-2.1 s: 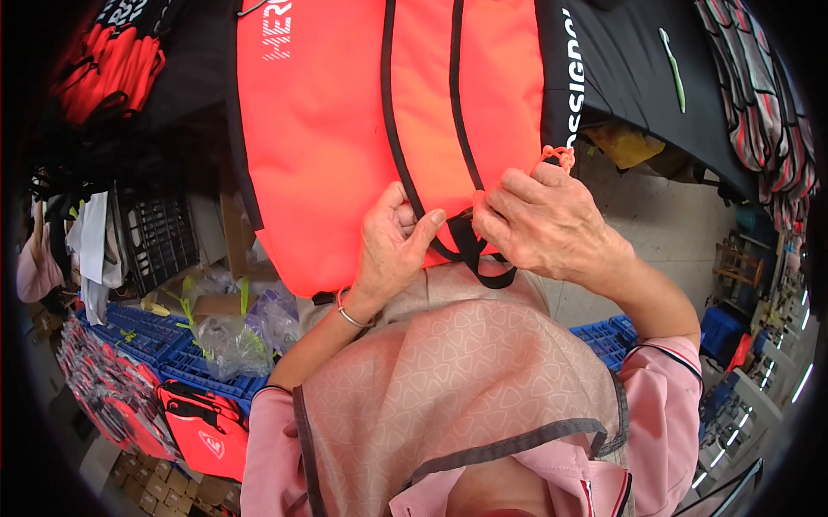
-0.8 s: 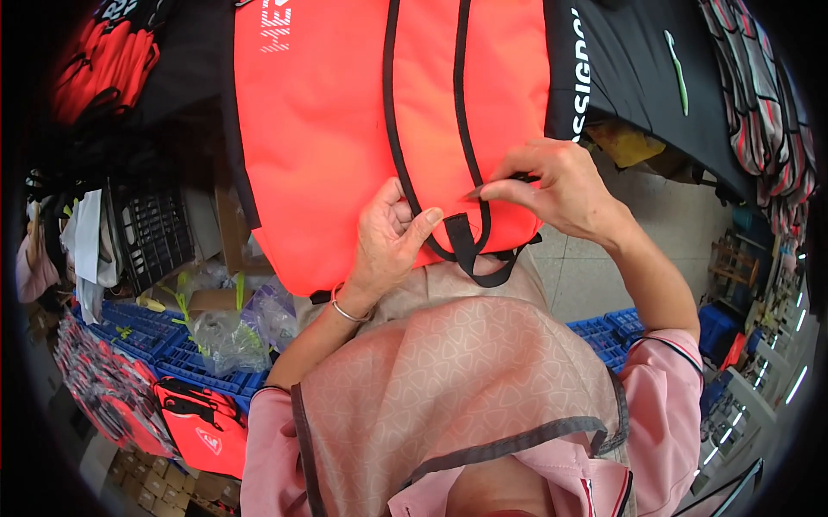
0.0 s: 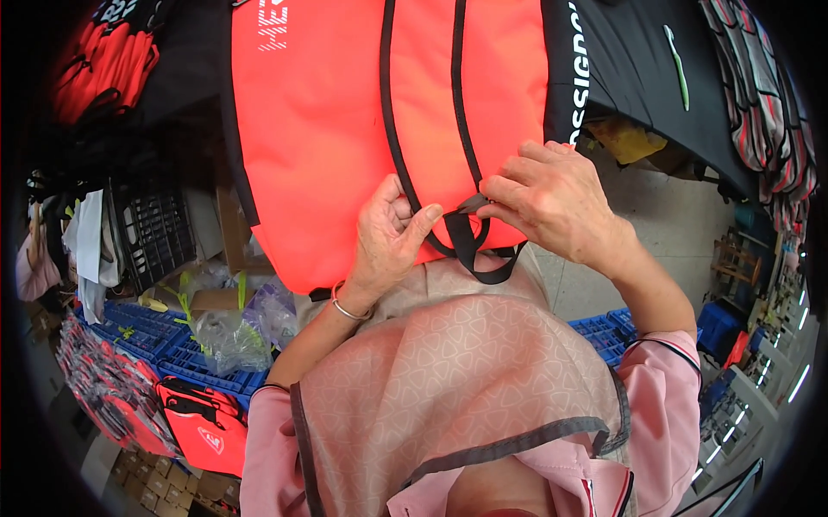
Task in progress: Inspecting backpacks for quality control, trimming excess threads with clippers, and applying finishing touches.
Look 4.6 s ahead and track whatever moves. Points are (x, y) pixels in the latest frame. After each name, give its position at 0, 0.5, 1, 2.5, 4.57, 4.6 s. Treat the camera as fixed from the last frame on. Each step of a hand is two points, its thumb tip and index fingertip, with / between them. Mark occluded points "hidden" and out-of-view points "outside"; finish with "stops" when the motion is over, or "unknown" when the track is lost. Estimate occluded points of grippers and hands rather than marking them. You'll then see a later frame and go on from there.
neon red Rossignol backpack: (395, 105) (395, 107) (395, 110) (398, 71) (360, 73) (359, 76)
thread clippers with orange cord: (481, 202) (503, 183) (478, 253) (493, 111) (396, 4) (398, 7)
right hand: (488, 214)/(508, 197) (495, 207)/(499, 179) (491, 233)/(481, 212) (469, 124)/(466, 124) outside outside

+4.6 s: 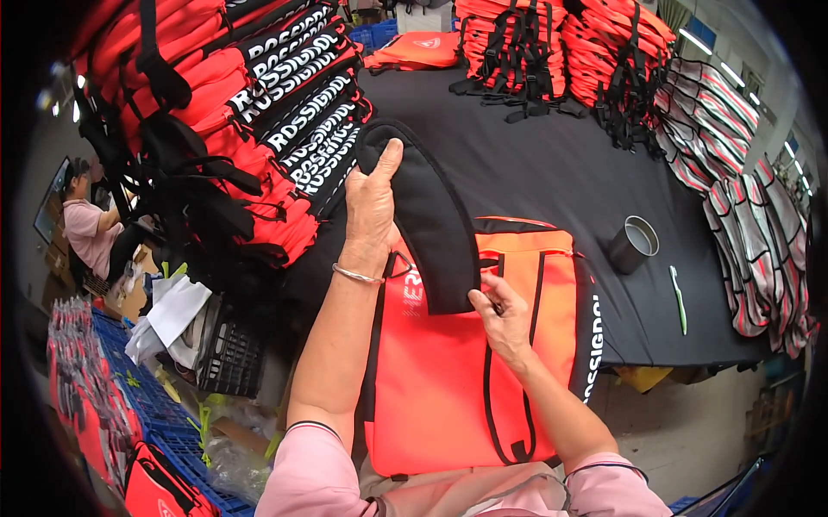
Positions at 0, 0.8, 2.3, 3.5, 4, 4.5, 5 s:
neon red Rossignol backpack: (472, 352) (505, 343) (482, 348) stops
thread clippers with orange cord: (495, 305) (518, 347) (536, 387) (494, 478) (509, 388) (501, 387) (516, 432)
left hand: (397, 143)/(418, 153) (493, 390)/(506, 372) (491, 398)/(500, 383) (459, 430)/(467, 424) (453, 441)/(460, 425) (459, 430)/(466, 429) (453, 428)/(460, 431)
right hand: (476, 293)/(479, 274) (494, 349)/(495, 352) (523, 389)/(530, 386) (480, 485)/(472, 483) (491, 391)/(497, 392) (481, 396)/(492, 399) (510, 439)/(524, 424)

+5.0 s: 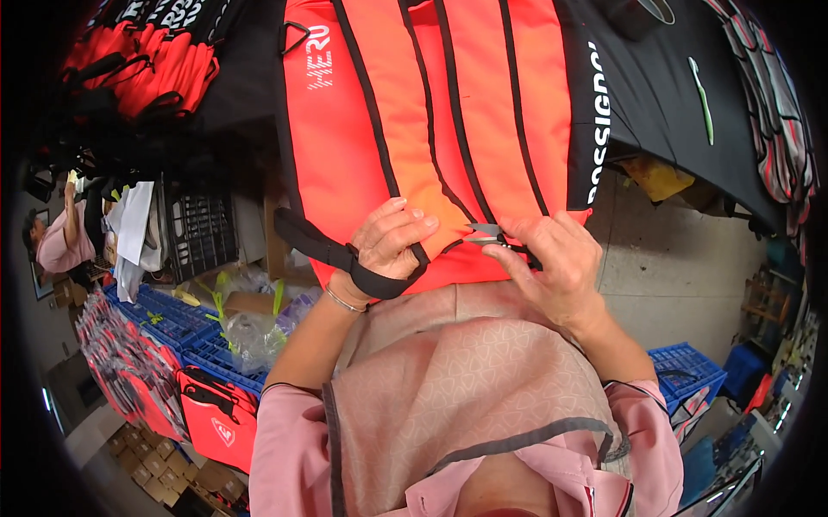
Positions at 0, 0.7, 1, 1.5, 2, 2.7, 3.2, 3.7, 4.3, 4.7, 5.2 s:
thread clippers with orange cord: (499, 237) (485, 237) (484, 238) (494, 229) (507, 212) (505, 214) (485, 203) (477, 213) (475, 212) (475, 212) (484, 210)
left hand: (418, 233)/(427, 236) (420, 233)/(427, 235) (418, 231)/(426, 235) (430, 235)/(437, 229) (448, 246)/(449, 231) (454, 240)/(453, 214) (453, 235)/(448, 216) (443, 246)/(424, 231) (445, 246)/(430, 234) (442, 246)/(440, 232) (442, 249)/(439, 236)
right hand: (492, 247)/(509, 225) (489, 251)/(500, 230) (485, 248)/(501, 230) (482, 241)/(494, 223) (494, 218)/(507, 208) (491, 228)/(515, 212) (481, 215)/(503, 199) (482, 225)/(497, 210) stops

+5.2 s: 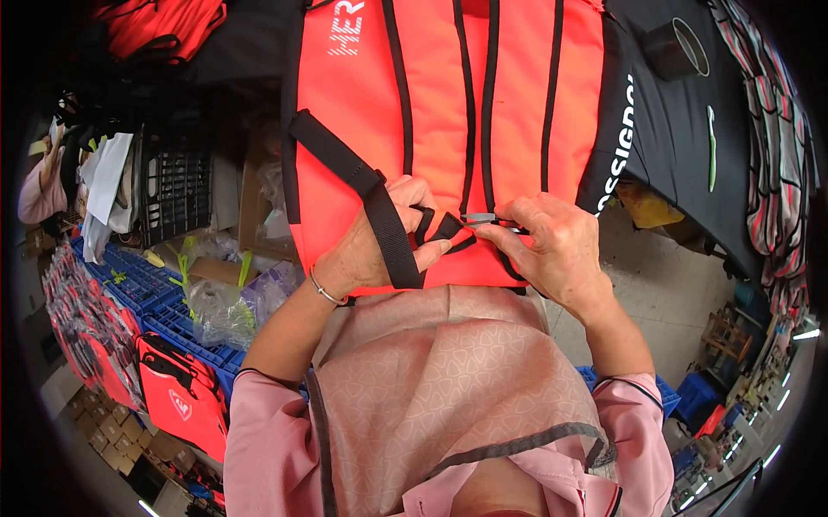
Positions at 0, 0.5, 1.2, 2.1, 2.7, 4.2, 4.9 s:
thread clippers with orange cord: (493, 220) (491, 228) (532, 181) (468, 245) (528, 155) (503, 222) (509, 215)
left hand: (439, 250)/(438, 237) (431, 257)/(420, 242) (442, 219)/(426, 230) (459, 208)/(456, 199) (458, 170)/(456, 170) (433, 176)/(465, 203) (427, 174)/(456, 202)
right hand: (487, 229)/(510, 220) (482, 236)/(506, 225) (499, 198)/(515, 184) (496, 239)/(468, 212) (511, 151)/(506, 147) (496, 235)/(515, 215) (497, 212)/(497, 202)

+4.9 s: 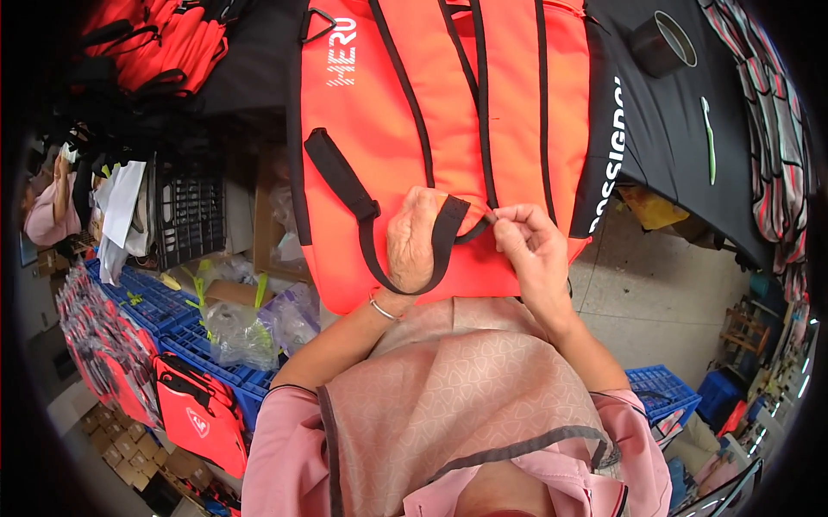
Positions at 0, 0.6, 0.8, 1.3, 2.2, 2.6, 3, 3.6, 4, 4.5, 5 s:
thread clippers with orange cord: (507, 226) (526, 236) (488, 249) (498, 232) (484, 234) (482, 215) (489, 256) (502, 270) (518, 234) (512, 237) (459, 295)
left hand: (426, 192)/(457, 217) (431, 200)/(457, 217) (439, 205)/(461, 218) (445, 205)/(467, 221) (445, 200)/(462, 214) (439, 193)/(461, 211) (440, 191)/(445, 211) (436, 198)/(458, 213) (451, 237)/(458, 217) (454, 234)/(463, 223) (464, 227)/(477, 225)
right hand: (495, 225)/(495, 214) (500, 247)/(513, 217) (484, 255)/(487, 227) (501, 240)/(498, 221) (492, 235)/(486, 216) (491, 222)/(485, 210) (480, 258)/(478, 252) (500, 274)/(484, 247) (508, 248)/(522, 219) (507, 246)/(515, 233) (461, 280)/(460, 264)

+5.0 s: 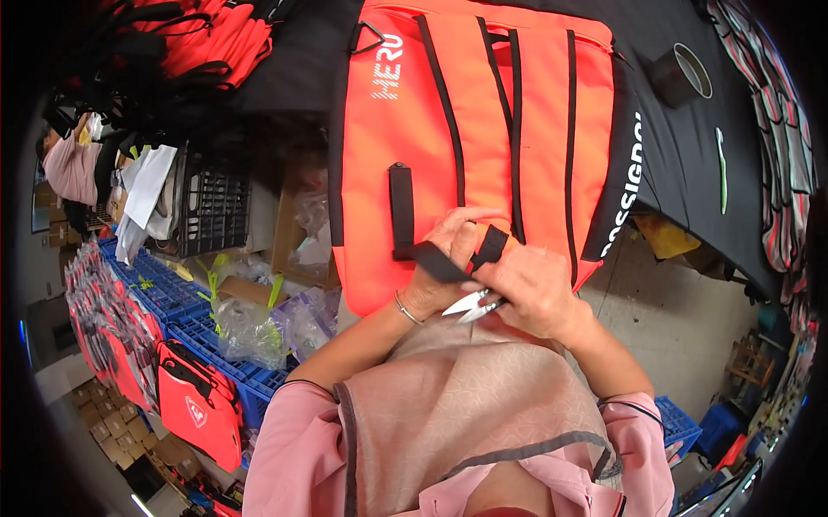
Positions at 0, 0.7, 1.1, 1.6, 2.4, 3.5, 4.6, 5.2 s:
neon red Rossignol backpack: (476, 158) (475, 148) (458, 155) (467, 150) stops
thread clippers with orange cord: (480, 304) (529, 150) (686, 155) (566, 13) (683, 132) (678, 125) stops
green and white toothbrush: (723, 169) (723, 169) (723, 169) (723, 169) (723, 169) (686, 77) (701, 76) (510, 48)
left hand: (489, 240)/(500, 240) (424, 204)/(452, 247) (291, 231)/(279, 247) (464, 28)/outside (417, 81)/(414, 35) (523, 156)/(528, 100) (552, 127)/(535, 51) (551, 151)/(536, 86)
right hand: (482, 290)/(484, 274) (501, 157)/(516, 177) (667, 145)/(662, 156) (554, 33)/(546, 19) (661, 137)/(675, 128) (710, 95)/(705, 93) (716, 111)/(716, 105) (551, 53)/(552, 47)

